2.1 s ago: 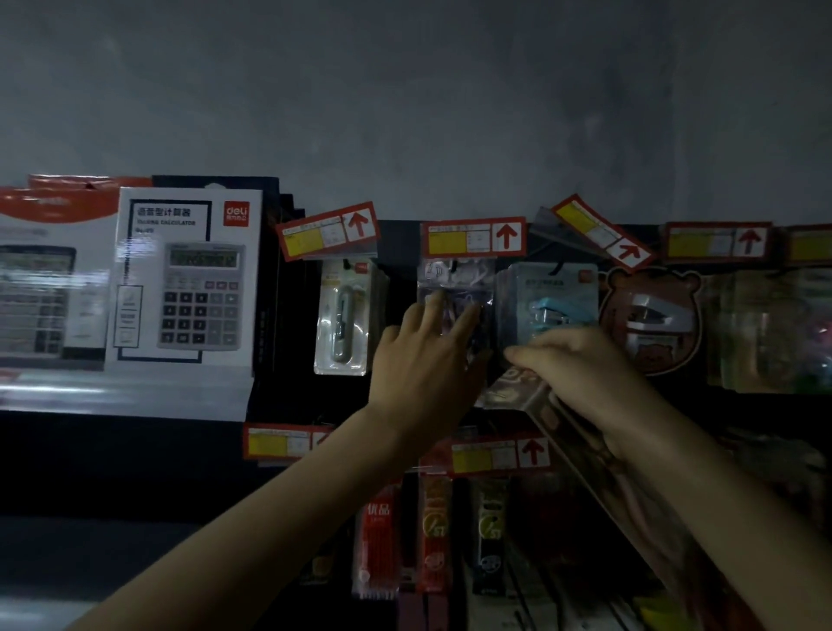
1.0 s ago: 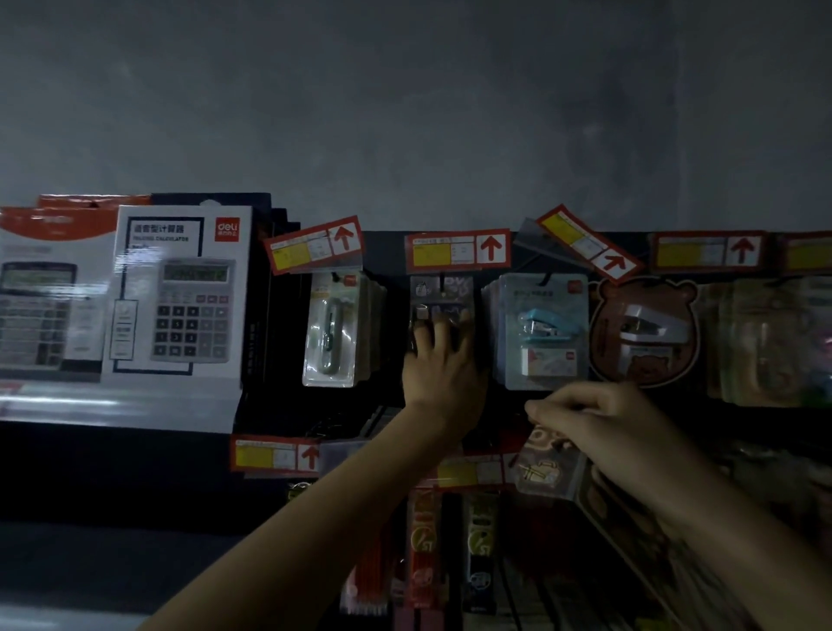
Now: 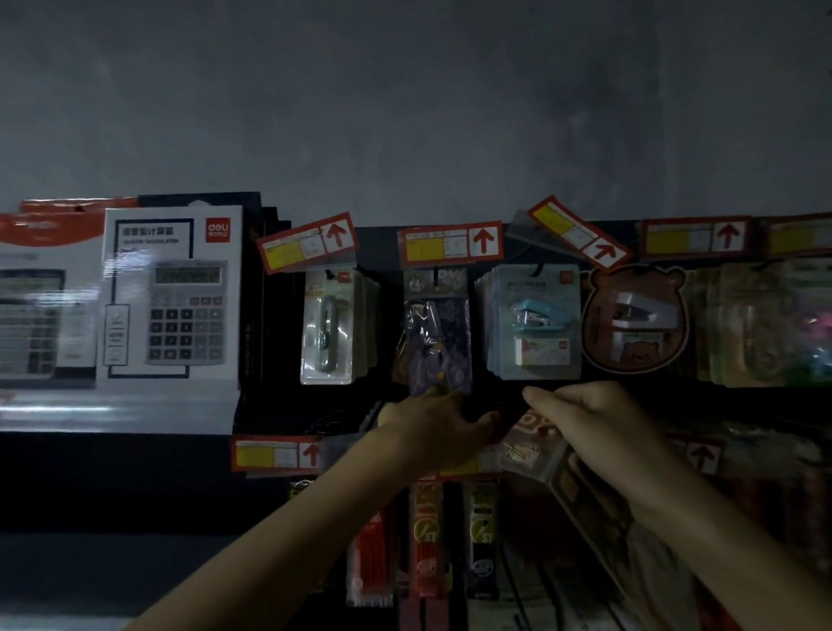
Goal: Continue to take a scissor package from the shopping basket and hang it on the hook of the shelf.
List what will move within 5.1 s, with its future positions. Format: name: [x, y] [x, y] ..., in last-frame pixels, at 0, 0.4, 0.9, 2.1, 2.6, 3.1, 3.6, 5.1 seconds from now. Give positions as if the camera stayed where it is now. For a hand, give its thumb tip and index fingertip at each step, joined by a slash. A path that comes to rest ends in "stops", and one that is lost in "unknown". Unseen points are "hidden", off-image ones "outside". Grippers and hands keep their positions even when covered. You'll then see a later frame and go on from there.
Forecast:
pink scissors package: [605, 523] [571, 501] [506, 487] [483, 391] [463, 352] [454, 336] [449, 340] [437, 328]
red and yellow price tag holder: [451, 243] [451, 243] [451, 243] [448, 243] [449, 220] [451, 220] [451, 244] [451, 244]
left hand: [497, 413]/[466, 400] [479, 402]/[449, 421] [492, 456]/[496, 444] [407, 305]/[413, 231] [393, 219]/[401, 199] [394, 220]/[399, 216] [434, 365]/[431, 343] [472, 348]/[453, 283]
right hand: [523, 388]/[550, 444] [547, 345]/[523, 382] [510, 339]/[497, 367] [495, 379]/[495, 364] [474, 344]/[470, 336] [458, 330]/[452, 323] [477, 333]/[469, 335] [499, 394]/[503, 376]

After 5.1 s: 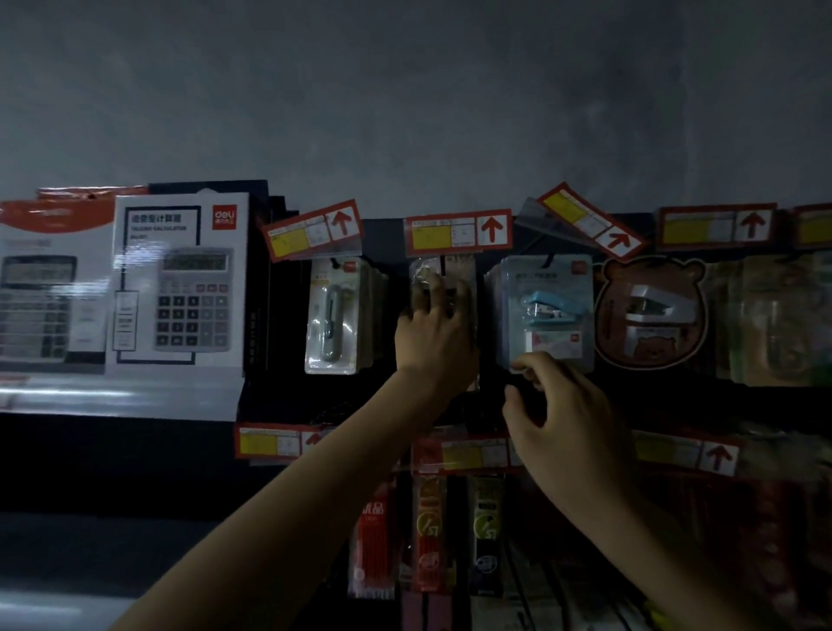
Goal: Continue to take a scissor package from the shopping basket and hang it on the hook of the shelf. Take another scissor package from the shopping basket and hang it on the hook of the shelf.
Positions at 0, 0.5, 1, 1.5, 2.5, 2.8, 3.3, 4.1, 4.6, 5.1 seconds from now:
pink scissors package: [445, 321] [444, 327] [444, 332] [445, 329] [433, 345] [433, 345] hidden hidden hidden hidden
left hand: [479, 341]/[461, 274] [460, 378]/[427, 346] [429, 404]/[414, 388] [430, 405]/[415, 387] outside/[363, 540] outside unknown
right hand: [505, 387]/[510, 369] [478, 386]/[468, 376] [434, 404]/[446, 345] [439, 408]/[438, 385] [448, 576]/[447, 500] outside unknown

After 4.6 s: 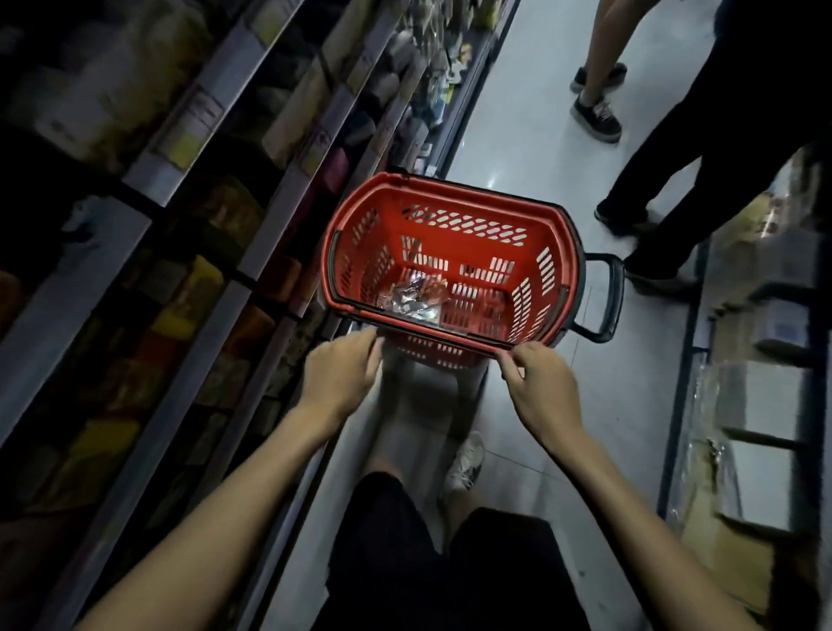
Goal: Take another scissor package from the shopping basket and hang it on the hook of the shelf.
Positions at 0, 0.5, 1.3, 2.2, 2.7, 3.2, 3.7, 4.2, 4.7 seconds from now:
purple scissors package: [419, 297] [419, 297] [419, 297] [402, 298] [411, 302] [463, 266] [528, 204] [533, 228] [563, 330]
left hand: [376, 344]/[363, 357] [372, 271]/[368, 278] [373, 266]/[371, 278] [375, 270]/[373, 283] [376, 275]/[372, 285] [390, 276]/[389, 281] [525, 202]/[503, 183] [550, 252]/[547, 242] [572, 358]/[585, 357]
right hand: [502, 353]/[511, 374] [471, 307]/[476, 308] [444, 314]/[431, 299] [416, 297]/[403, 278] [440, 306]/[431, 293] [467, 278]/[464, 271] [520, 221]/[518, 216] [500, 268]/[534, 218] [604, 372]/[653, 374]

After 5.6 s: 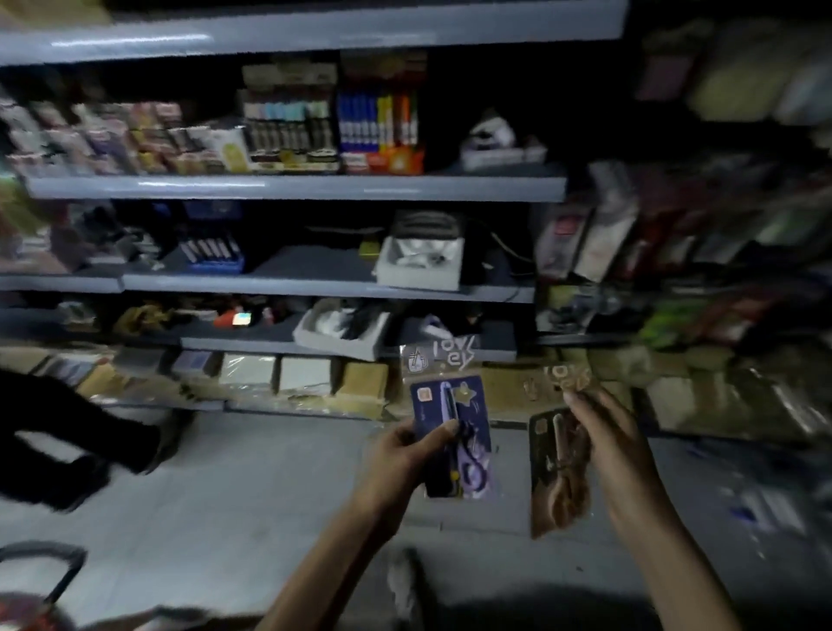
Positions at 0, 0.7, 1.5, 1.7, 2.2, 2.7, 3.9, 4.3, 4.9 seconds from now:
purple scissors package: [449, 419] [823, 190] outside outside outside outside outside outside outside
pink scissors package: [562, 453] outside outside outside outside outside outside outside outside
left hand: [453, 426]/[455, 430] [764, 236]/[758, 228] outside outside outside outside outside outside outside
right hand: [566, 388]/[558, 382] outside outside outside outside outside outside outside outside

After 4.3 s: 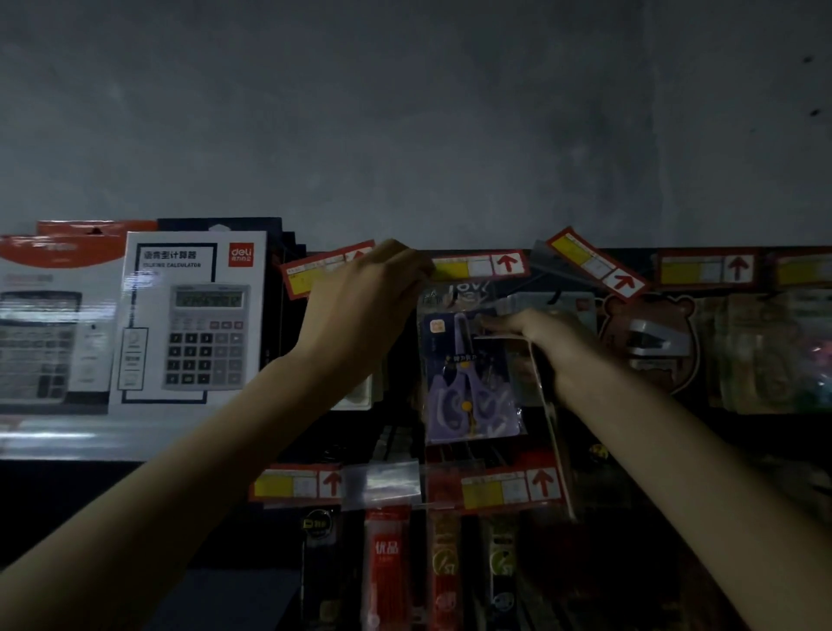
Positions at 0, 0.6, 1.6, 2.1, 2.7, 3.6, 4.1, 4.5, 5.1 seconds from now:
pink scissors package: [551, 423] [584, 471] [550, 485] [560, 494] [586, 506] [621, 519] [612, 513] [596, 501] [514, 482]
left hand: [421, 279]/[428, 265] [440, 406]/[431, 420] [448, 416]/[437, 420] [451, 434]/[444, 428] [492, 372]/[471, 318] [495, 376]/[469, 320] [507, 440]/[480, 429] [511, 444]/[483, 449] [506, 434]/[504, 463]
right hand: [472, 321]/[483, 333] [478, 358]/[488, 371] [475, 415]/[475, 415] [473, 429]/[473, 427] [500, 395]/[513, 424] [510, 397]/[541, 433] [515, 392]/[561, 437] [551, 346]/[520, 390] [515, 385]/[501, 388]

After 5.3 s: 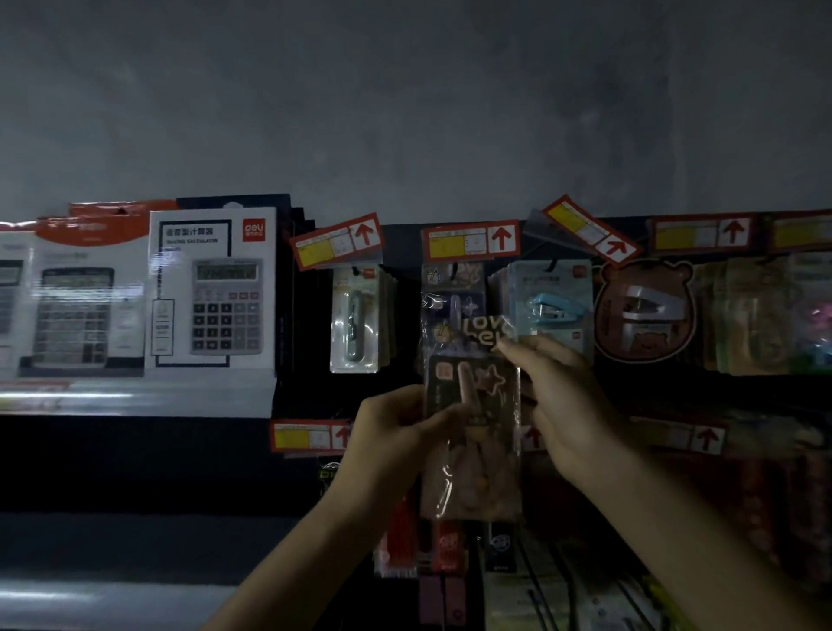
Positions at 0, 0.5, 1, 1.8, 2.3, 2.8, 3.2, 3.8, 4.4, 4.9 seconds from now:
pink scissors package: [472, 419] [465, 388] [503, 383] [473, 322] [467, 322] [462, 331] [462, 333] [459, 332] [455, 326] [455, 325]
red and yellow price tag holder: [471, 241] [471, 241] [471, 241] [475, 218] [476, 221] [472, 241] stops
left hand: [460, 406]/[466, 408] [436, 368]/[446, 387] [434, 306]/[429, 243] [435, 205]/[438, 199] [433, 217]/[438, 207] [439, 324]/[423, 316] [442, 379]/[429, 366] [444, 375]/[430, 378] [441, 384]/[437, 388] [444, 387]/[442, 396]
right hand: [498, 338]/[487, 351] [494, 357]/[485, 365] [518, 341]/[507, 352] [488, 283]/[486, 292] [480, 287]/[475, 296] [481, 299]/[475, 305] [477, 313]/[475, 322] [472, 384]/[478, 376] [472, 380]/[469, 361] [464, 402]/[458, 388]

